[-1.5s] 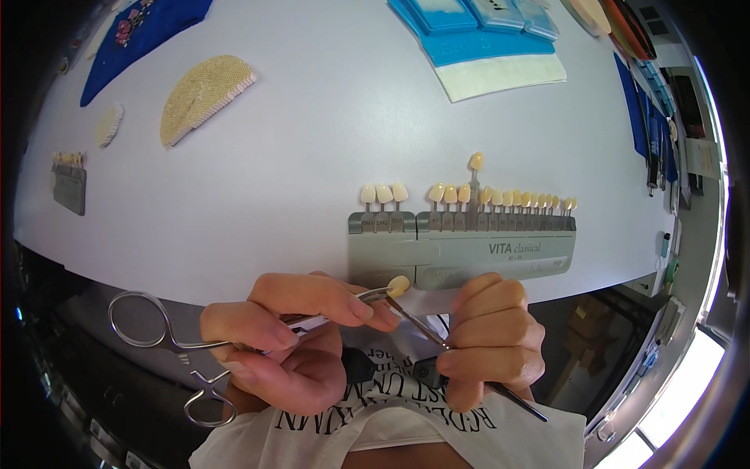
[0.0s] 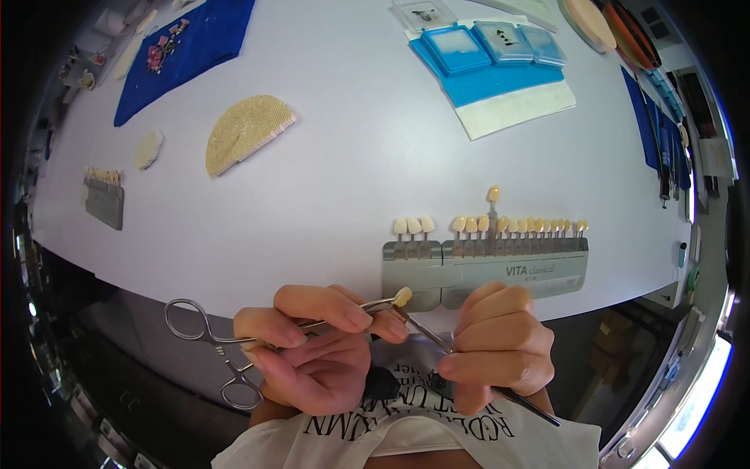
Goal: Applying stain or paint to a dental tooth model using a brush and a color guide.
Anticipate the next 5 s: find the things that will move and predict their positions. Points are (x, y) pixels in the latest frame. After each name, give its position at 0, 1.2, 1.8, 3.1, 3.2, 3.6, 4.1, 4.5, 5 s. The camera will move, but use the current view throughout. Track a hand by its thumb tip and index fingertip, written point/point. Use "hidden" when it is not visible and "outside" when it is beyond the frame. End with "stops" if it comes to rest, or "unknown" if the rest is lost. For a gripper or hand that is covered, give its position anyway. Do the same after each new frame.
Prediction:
steel ring-handled forceps: (275, 337) (275, 334) (258, 310) (272, 275) (269, 276) (265, 280) stops
ivory dental crown: (402, 297) (400, 298) (357, 278) (385, 257) (386, 264) (394, 276) (394, 277) (399, 278) (402, 279)
thin black paintbrush: (472, 365) (477, 372) (499, 336) outside outside outside outside hidden (592, 100)
left hand: (246, 355)/(302, 336) (241, 353)/(298, 331) (230, 310)/(264, 287) (243, 273)/(284, 255) (239, 268)/(283, 254) (242, 285)/(284, 260) (239, 292)/(278, 262) (243, 295)/(286, 258) (243, 299)/(289, 261)
right hand: (451, 358)/(439, 363) (454, 365)/(444, 378) (483, 322)/(480, 319) outside outside stops

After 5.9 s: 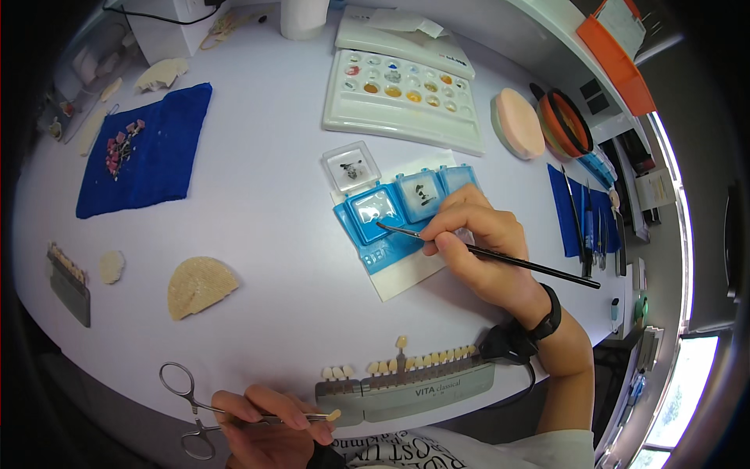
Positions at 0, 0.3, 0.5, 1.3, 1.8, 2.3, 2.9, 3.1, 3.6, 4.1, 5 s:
steel ring-handled forceps: (237, 416) (236, 416) (235, 416) (236, 418) (237, 418) (245, 453) (243, 425) (243, 421) (245, 427) (242, 433) (241, 435)
ivory dental crown: (334, 415) (332, 415) (332, 414) (333, 408) (330, 406) (337, 426) (337, 402) (341, 396) (343, 398) (340, 403) (340, 407)
thin black paintbrush: (489, 253) (494, 253) (496, 251) (496, 254) (497, 250) (550, 423) (417, 445) (414, 442) (412, 440) (409, 444) (412, 438)
left hand: (217, 427)/(253, 412) (215, 429)/(251, 414) (215, 428)/(251, 413) (208, 418)/(245, 413) (210, 417)/(245, 413) (224, 457)/(253, 447) (218, 422)/(248, 419) (221, 421)/(252, 409) (230, 426)/(260, 414) (233, 438)/(268, 424) (232, 441)/(272, 428)
right hand: (440, 243)/(430, 240) (443, 242)/(433, 234) (448, 239)/(440, 233) (450, 242)/(441, 237) (451, 235)/(439, 231) (544, 428)/(542, 421) (391, 438)/(394, 446) (396, 438)/(396, 441) (391, 432)/(389, 437) (390, 430)/(382, 441) (390, 431)/(384, 442)

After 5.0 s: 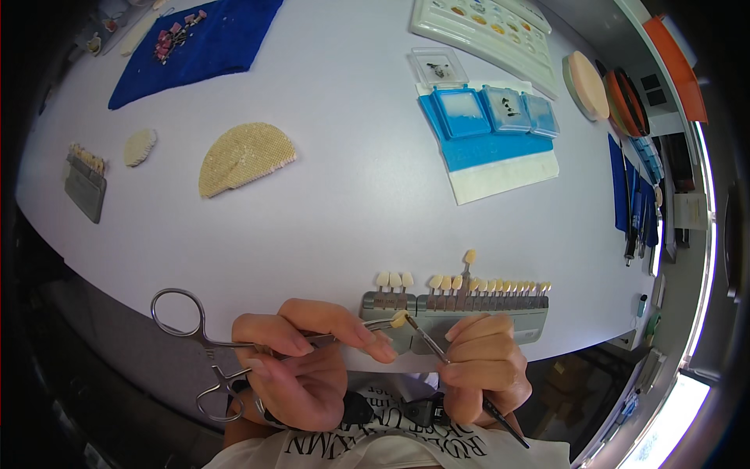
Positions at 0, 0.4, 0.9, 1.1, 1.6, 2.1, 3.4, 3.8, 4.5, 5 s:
steel ring-handled forceps: (255, 347) (257, 348) (257, 347) (258, 347) (259, 340) (265, 323) (250, 309) (247, 311) (242, 327) (245, 329)
ivory dental crown: (398, 319) (399, 319) (398, 318) (398, 319) (398, 323) (387, 320) (365, 323) (364, 323) (378, 318) (378, 321)
thin black paintbrush: (465, 379) (457, 389) (460, 386) (464, 381) (471, 390) (454, 389) (472, 393) (452, 391) (452, 385) (452, 383)
left hand: (241, 355)/(301, 341) (241, 357)/(298, 342) (243, 355)/(299, 340) (242, 356)/(299, 341) (242, 345)/(297, 336) (226, 322)/(269, 315) (214, 315)/(247, 306) (211, 315)/(249, 307) (213, 335)/(259, 326) (213, 335)/(265, 328)
right hand: (438, 369)/(435, 379) (434, 374)/(431, 382) (434, 373)/(431, 383) (437, 370)/(432, 380) (444, 383)/(441, 391) (432, 379)/(424, 381) (458, 387)/(454, 393) (430, 382)/(426, 384) (430, 375)/(424, 381) (430, 371)/(425, 380)

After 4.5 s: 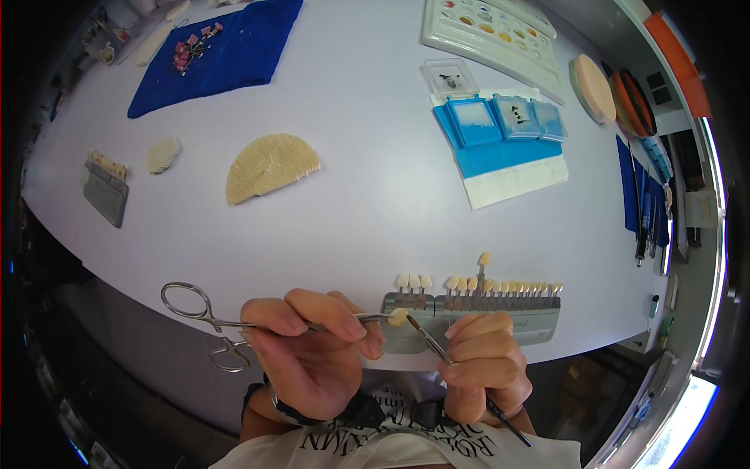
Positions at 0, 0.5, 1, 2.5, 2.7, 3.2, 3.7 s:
steel ring-handled forceps: (270, 326) (273, 327) (273, 327) (303, 294) stops
ivory dental crown: (398, 317) (399, 318) (400, 319) (387, 375) stops
thin black paintbrush: (468, 380) (468, 378) (467, 380) (477, 408) stops
left hand: (240, 333)/(287, 324) (241, 333)/(293, 326) (242, 335)/(301, 328) (254, 269)/(312, 297) (251, 271)/(312, 300) unknown
right hand: (447, 371)/(441, 376) (447, 368)/(442, 375) (444, 371)/(444, 379) (449, 412)/(445, 413) stops

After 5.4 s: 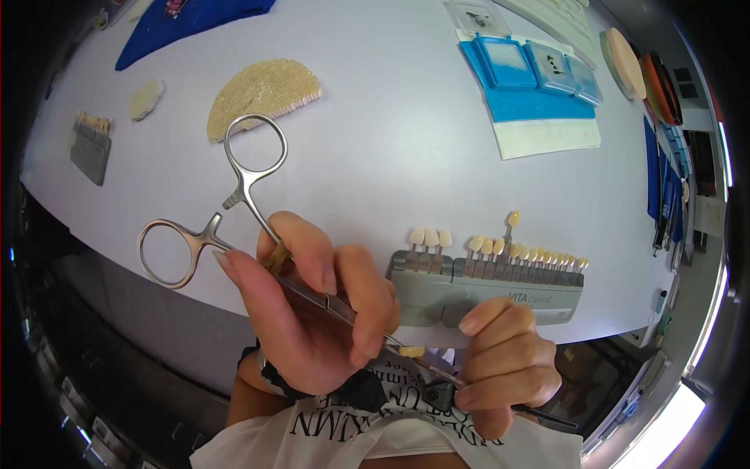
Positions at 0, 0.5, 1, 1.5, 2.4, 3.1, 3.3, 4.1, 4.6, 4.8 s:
steel ring-handled forceps: (279, 263) (279, 266) (280, 286) (282, 289) (283, 286) (283, 283) (283, 283) (259, 268) stops
left hand: (206, 254)/(308, 273) (198, 265)/(316, 282) (202, 303)/(338, 294) (199, 307)/(346, 294) (198, 302)/(346, 292) (195, 293)/(343, 288) (194, 291)/(346, 289) (203, 262)/(309, 278) unknown
right hand: (466, 404)/(459, 402) (469, 402)/(461, 400) (478, 399)/(467, 400) (471, 395)/(462, 403) (473, 392)/(465, 398) (473, 400)/(463, 401) (471, 400)/(461, 404) (467, 429)/(456, 404) stops

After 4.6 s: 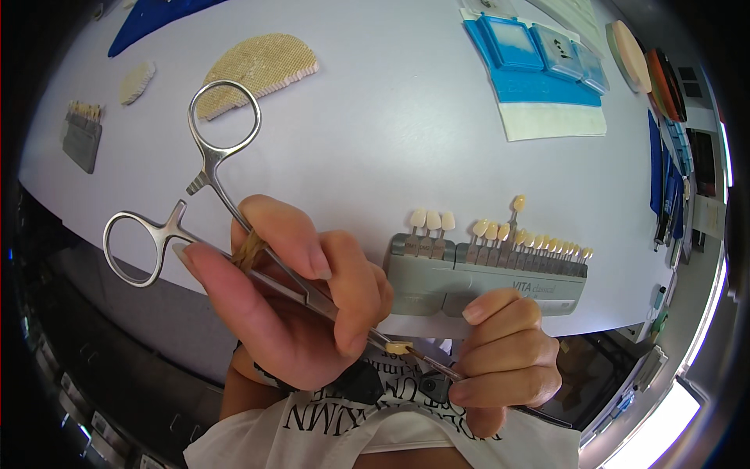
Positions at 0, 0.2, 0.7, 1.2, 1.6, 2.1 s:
steel ring-handled forceps: (247, 252) (248, 252) (247, 251) (248, 251) (254, 239) (262, 230)
thin black paintbrush: (486, 392) (486, 392) (489, 392) (489, 393) (501, 404) (488, 397)
right hand: (464, 420)/(452, 398) (465, 425)/(452, 398) (465, 416)/(455, 398) (468, 426)/(454, 399) (491, 422)/(466, 416) (466, 438)/(451, 400)

